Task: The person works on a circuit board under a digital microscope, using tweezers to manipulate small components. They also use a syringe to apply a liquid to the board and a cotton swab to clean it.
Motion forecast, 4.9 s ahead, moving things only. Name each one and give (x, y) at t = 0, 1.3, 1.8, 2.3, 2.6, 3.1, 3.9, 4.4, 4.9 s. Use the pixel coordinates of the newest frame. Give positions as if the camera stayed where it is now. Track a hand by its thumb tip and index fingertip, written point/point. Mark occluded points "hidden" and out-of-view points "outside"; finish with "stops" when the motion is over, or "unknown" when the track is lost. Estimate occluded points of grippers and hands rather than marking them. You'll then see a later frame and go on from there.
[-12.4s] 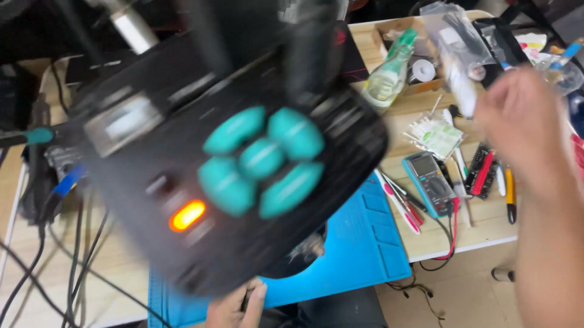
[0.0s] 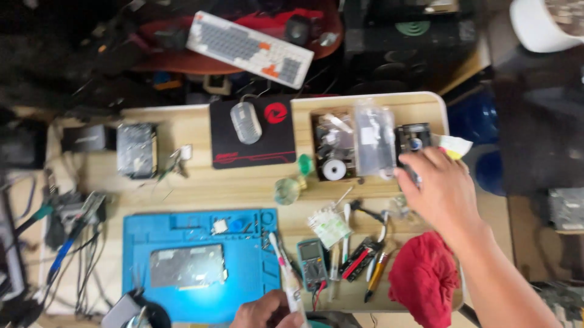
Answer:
clear syringe with white label: (291, 287) (256, 281) (258, 267) (255, 275) (228, 305) outside (214, 325) (225, 311) (226, 305)
right hand: (397, 174)/(400, 163) (261, 298)/(267, 296) (262, 287)/(269, 286) (258, 289)/(265, 292) (229, 325)/(234, 313) outside outside/(215, 316) (239, 321)/(229, 300) (239, 322)/(230, 295)

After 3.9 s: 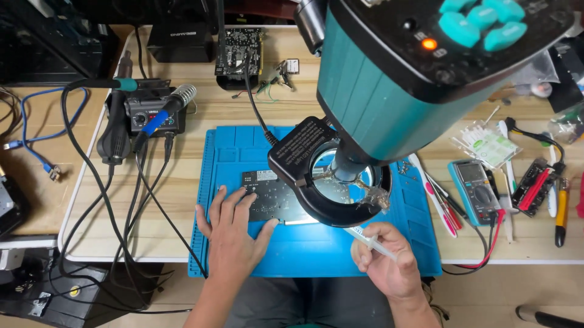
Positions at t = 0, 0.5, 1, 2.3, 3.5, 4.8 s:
clear syringe with white label: (372, 243) (365, 243) (355, 243) (357, 244) stops
right hand: (404, 255)/(366, 236) (401, 248)/(362, 233) (392, 258)/(350, 237) (387, 263)/(348, 241) (389, 267)/(350, 242) (386, 268)/(351, 243)

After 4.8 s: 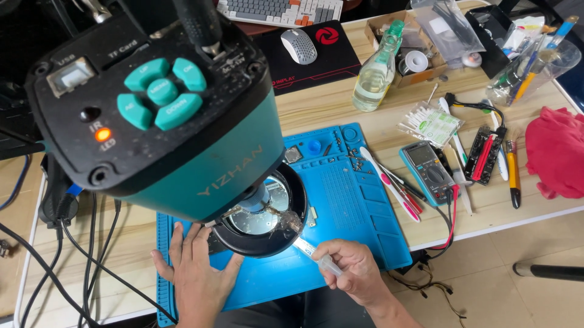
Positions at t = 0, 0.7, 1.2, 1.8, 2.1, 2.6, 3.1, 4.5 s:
clear syringe with white label: (318, 256) (317, 256) (317, 256) (317, 255) (317, 255) (318, 256) (319, 257) (404, 205)
left hand: (243, 253)/(211, 230) (242, 253)/(211, 229) (242, 253)/(210, 230) (242, 254)/(211, 231) (241, 253)/(211, 230) (243, 253)/(211, 228) (244, 252)/(211, 229) (219, 259)/(205, 240)
right hand: (343, 278)/(313, 256) (343, 279)/(312, 257) (342, 278)/(312, 256) (342, 276)/(311, 255) (342, 277)/(312, 256) (343, 278)/(313, 256) (344, 277)/(315, 256) (396, 225)/(416, 217)

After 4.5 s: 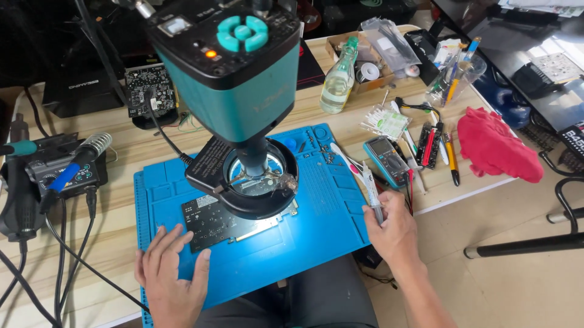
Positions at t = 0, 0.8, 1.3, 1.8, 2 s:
clear syringe with white label: (371, 191) (367, 158) (417, 154) (413, 161) (413, 161)
left hand: (208, 252)/(193, 236) (214, 255)/(203, 239) (214, 248)/(200, 234) (174, 254)/(158, 235) (177, 260)/(155, 237)
right hand: (367, 209)/(382, 201) (363, 173)/(373, 173) (418, 162)/(425, 153) (382, 246)/(381, 241) (348, 290)/(347, 283)

